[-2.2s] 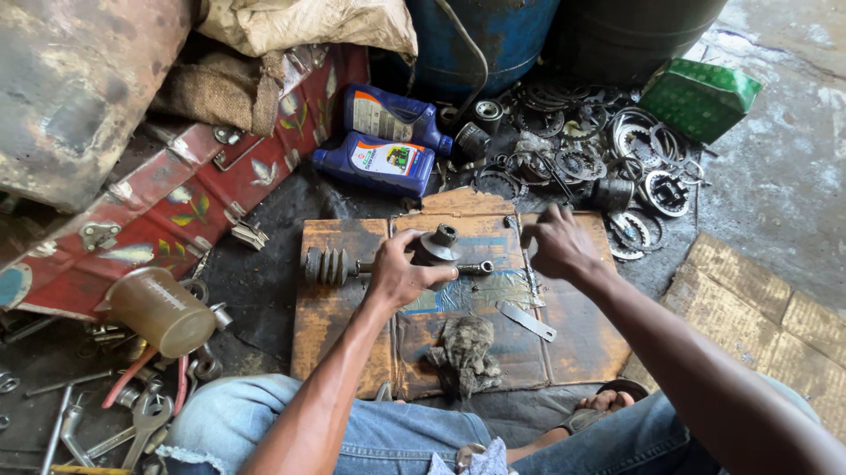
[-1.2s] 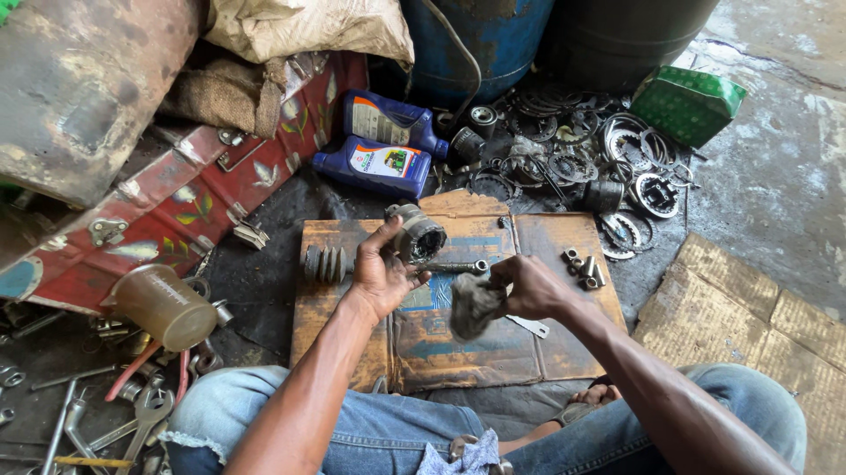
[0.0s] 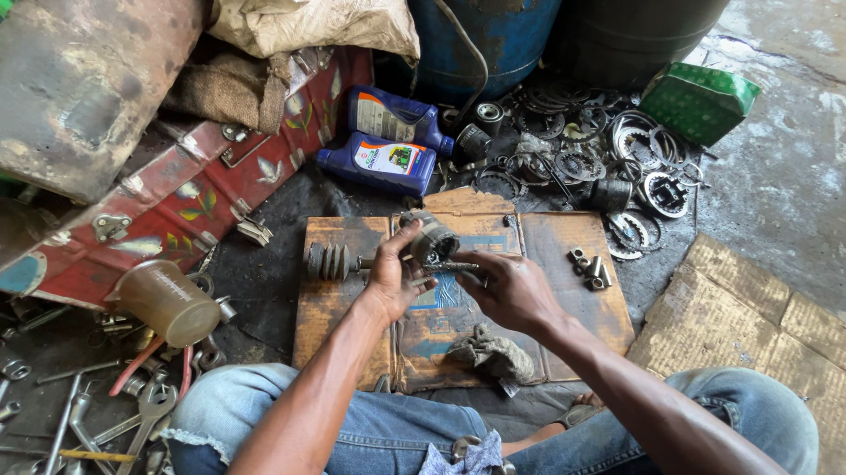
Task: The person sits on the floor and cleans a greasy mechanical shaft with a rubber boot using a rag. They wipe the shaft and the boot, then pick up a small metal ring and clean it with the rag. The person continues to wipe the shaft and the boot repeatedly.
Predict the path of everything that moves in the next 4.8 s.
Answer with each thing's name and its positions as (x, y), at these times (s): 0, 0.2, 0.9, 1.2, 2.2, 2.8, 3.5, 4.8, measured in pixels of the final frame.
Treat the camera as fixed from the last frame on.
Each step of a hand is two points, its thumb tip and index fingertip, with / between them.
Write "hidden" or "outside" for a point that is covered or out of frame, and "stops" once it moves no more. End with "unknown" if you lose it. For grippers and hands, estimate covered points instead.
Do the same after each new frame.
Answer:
loose dark rubber boot: (428, 237) (440, 246) (425, 241) (426, 226) (448, 228) stops
greasy grey rag: (492, 356) (492, 356) (492, 356) (492, 356) (492, 356) (475, 325) (510, 313) (462, 275)
left hand: (415, 225)/(426, 243) (429, 232)/(438, 250) (422, 230)/(424, 243) (446, 240)/(422, 222) (485, 346)/(471, 311) (477, 308)/(476, 306) (507, 299)/(524, 297) (439, 245)/(445, 254)
right hand: (457, 277)/(452, 255) (456, 272)/(457, 265) (474, 259)/(468, 253) (509, 254)/(507, 249) (526, 243)/(512, 244) (550, 211)/(541, 211) (524, 229)/(520, 229) (472, 273)/(474, 240)

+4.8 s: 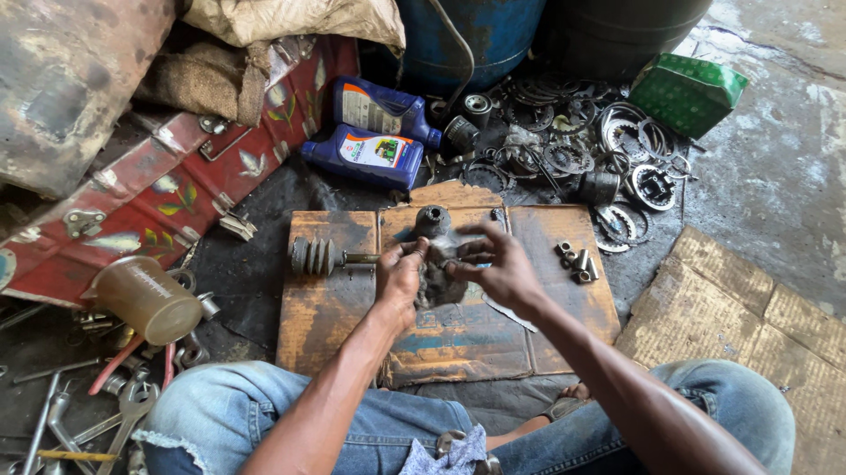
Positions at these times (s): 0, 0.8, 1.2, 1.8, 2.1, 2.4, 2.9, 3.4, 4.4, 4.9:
greasy grey rag: (443, 273) (440, 278) (440, 277) (441, 273) (436, 283) (442, 273) (437, 280) (441, 265) (453, 257) (445, 279)
left hand: (422, 242)/(428, 251) (420, 235)/(428, 245) (433, 240)/(436, 253) (436, 250)/(439, 250) (414, 240)/(430, 255) (432, 247)/(440, 247) (417, 236)/(429, 259) (418, 236)/(436, 246) (450, 256)/(442, 227) (449, 260)/(444, 245)
right hand: (454, 271)/(457, 236) (462, 261)/(458, 258) (463, 257)/(463, 256) (468, 254)/(468, 251) (451, 272)/(453, 264) (468, 254)/(466, 251) (456, 267)/(457, 264) (476, 240)/(477, 223) (466, 260)/(462, 259) (459, 273)/(453, 275)

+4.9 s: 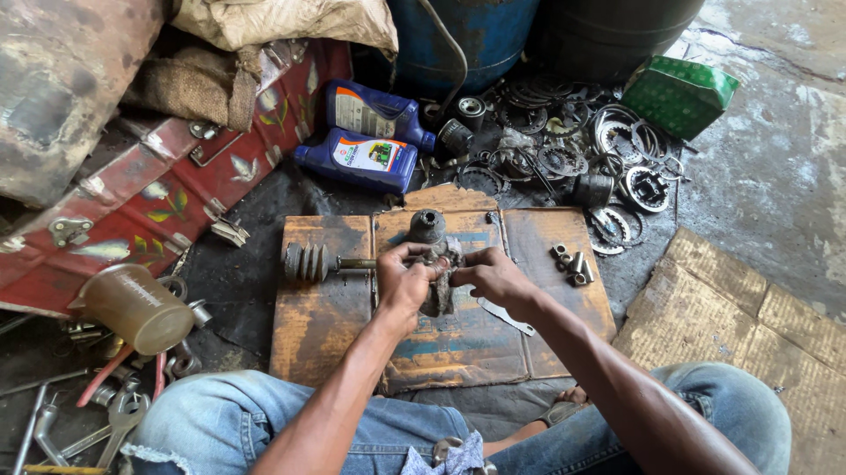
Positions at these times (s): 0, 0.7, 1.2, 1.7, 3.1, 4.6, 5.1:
loose dark rubber boot: (427, 227) (427, 227) (427, 227) (427, 227) (427, 223) (415, 258) (412, 264)
greasy grey rag: (440, 284) (408, 258) (408, 255) (448, 271) (546, 231) (473, 250) (438, 274)
left hand: (444, 264)/(439, 249) (398, 237)/(400, 238) (398, 234)/(407, 234) (416, 236)/(444, 246) (439, 226)/(417, 207) (410, 239)/(416, 257) (424, 253)/(431, 271)
right hand: (454, 276)/(448, 278) (575, 237)/(592, 241) (576, 231)/(576, 228) (481, 270)/(465, 231) (548, 222)/(558, 204) (484, 260)/(465, 232) (456, 293)/(426, 279)

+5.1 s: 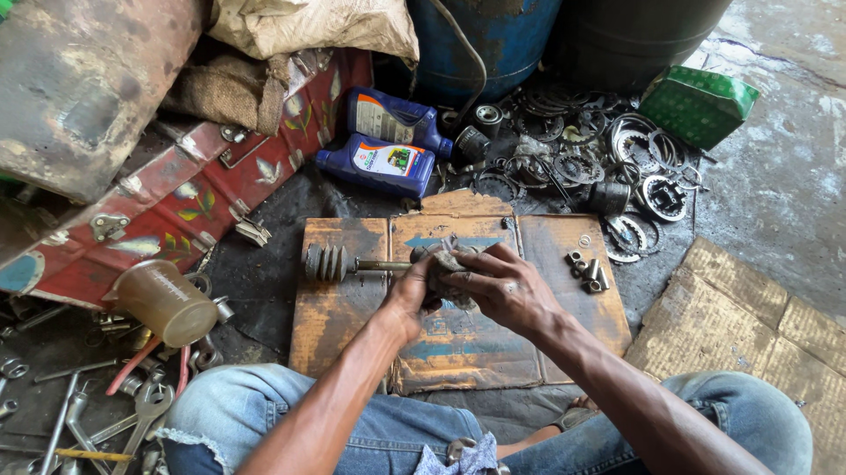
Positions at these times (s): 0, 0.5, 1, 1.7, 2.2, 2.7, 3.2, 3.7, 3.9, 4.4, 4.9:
loose dark rubber boot: (427, 264) (434, 257) (442, 260) (431, 261) (429, 257) (440, 261) (448, 264) (445, 263) (446, 258) (440, 268) (447, 275)
greasy grey rag: (453, 273) (460, 269) (473, 273) (470, 267) (468, 267) (475, 274) (484, 274) (474, 283) (483, 272) (473, 277) (477, 294)
left hand: (439, 253)/(445, 271) (449, 249)/(457, 259) (456, 252)/(458, 263) (434, 253)/(439, 252) (443, 256)/(440, 259) (449, 258)/(451, 257) (455, 267)/(456, 262) (451, 270)/(447, 249) (447, 266)/(444, 257) (453, 266)/(458, 266) (457, 277)/(459, 265)
right hand: (470, 292)/(441, 278) (480, 268)/(466, 260) (481, 258)/(481, 244) (492, 276)/(485, 228) (463, 281)/(462, 246) (465, 269)/(469, 246) (482, 252)/(477, 253) (483, 265)/(473, 260) (483, 250)/(477, 243) (470, 268)/(474, 252) (484, 272)/(477, 271)

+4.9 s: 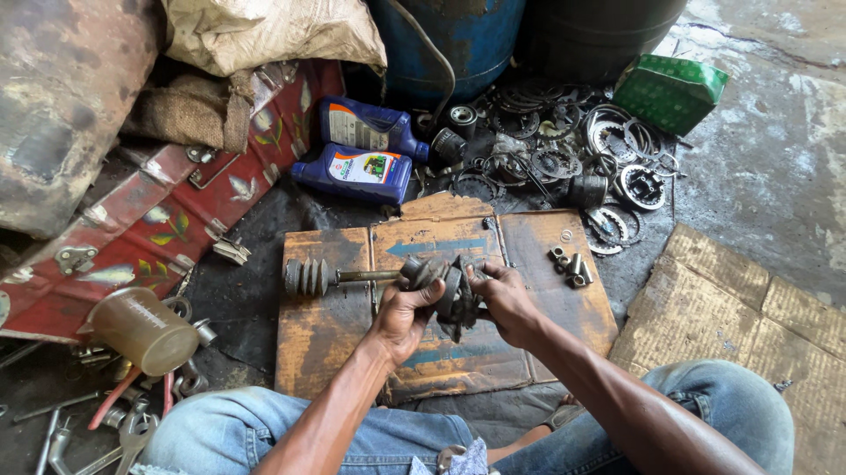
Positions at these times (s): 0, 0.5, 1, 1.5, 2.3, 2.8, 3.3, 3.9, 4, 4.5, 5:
loose dark rubber boot: (428, 280) (423, 278) (431, 274) (429, 271) (395, 260) (406, 260) (383, 253) (398, 261) (399, 264) (408, 267) (419, 293)
greasy grey rag: (461, 297) (456, 272) (463, 281) (449, 326) (474, 284) (448, 301) (483, 273) (466, 319) (471, 322) (488, 278) (442, 281)
left hand: (438, 282)/(440, 269) (418, 264)/(432, 271) (437, 275)/(442, 273) (429, 280)/(432, 260) (380, 249)/(389, 250) (408, 255)/(403, 255) (390, 247)/(384, 252) (421, 269)/(401, 257) (424, 279)/(405, 255) (413, 287)/(394, 243) (419, 321)/(410, 285)
right hand: (467, 274)/(460, 274) (449, 281)/(454, 257) (462, 265)/(461, 258) (463, 298)/(447, 308) (493, 270)/(479, 250) (453, 283)/(438, 269) (501, 254)/(473, 249) (485, 306)/(464, 290) (489, 311)/(464, 292) (500, 258)/(483, 251) (451, 314)/(435, 249)

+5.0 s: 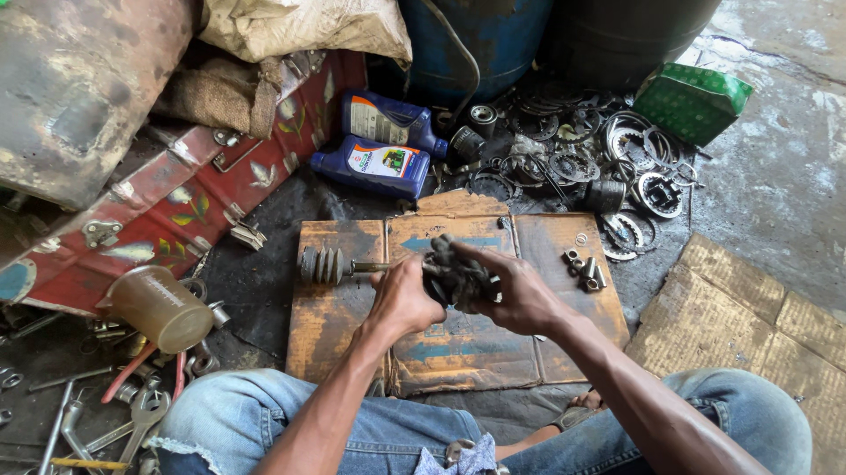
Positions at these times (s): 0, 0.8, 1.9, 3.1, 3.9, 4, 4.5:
loose dark rubber boot: (435, 286) (442, 294) (433, 261) (437, 274) (445, 275) (439, 274) (469, 286)
greasy grey rag: (460, 274) (452, 282) (480, 260) (509, 251) (497, 255) (468, 257) (482, 263)
left hand: (434, 313)/(426, 278) (444, 314)/(432, 244) (423, 278)/(422, 233) (442, 305)/(421, 241) (444, 292)/(435, 252) (435, 289)/(436, 250) (453, 284)/(465, 276)
right hand: (468, 307)/(455, 243) (459, 312)/(449, 279) (486, 246)/(485, 235) (494, 254)/(489, 226) (495, 238)/(486, 240) (471, 266)/(468, 228) (477, 265)/(480, 262)

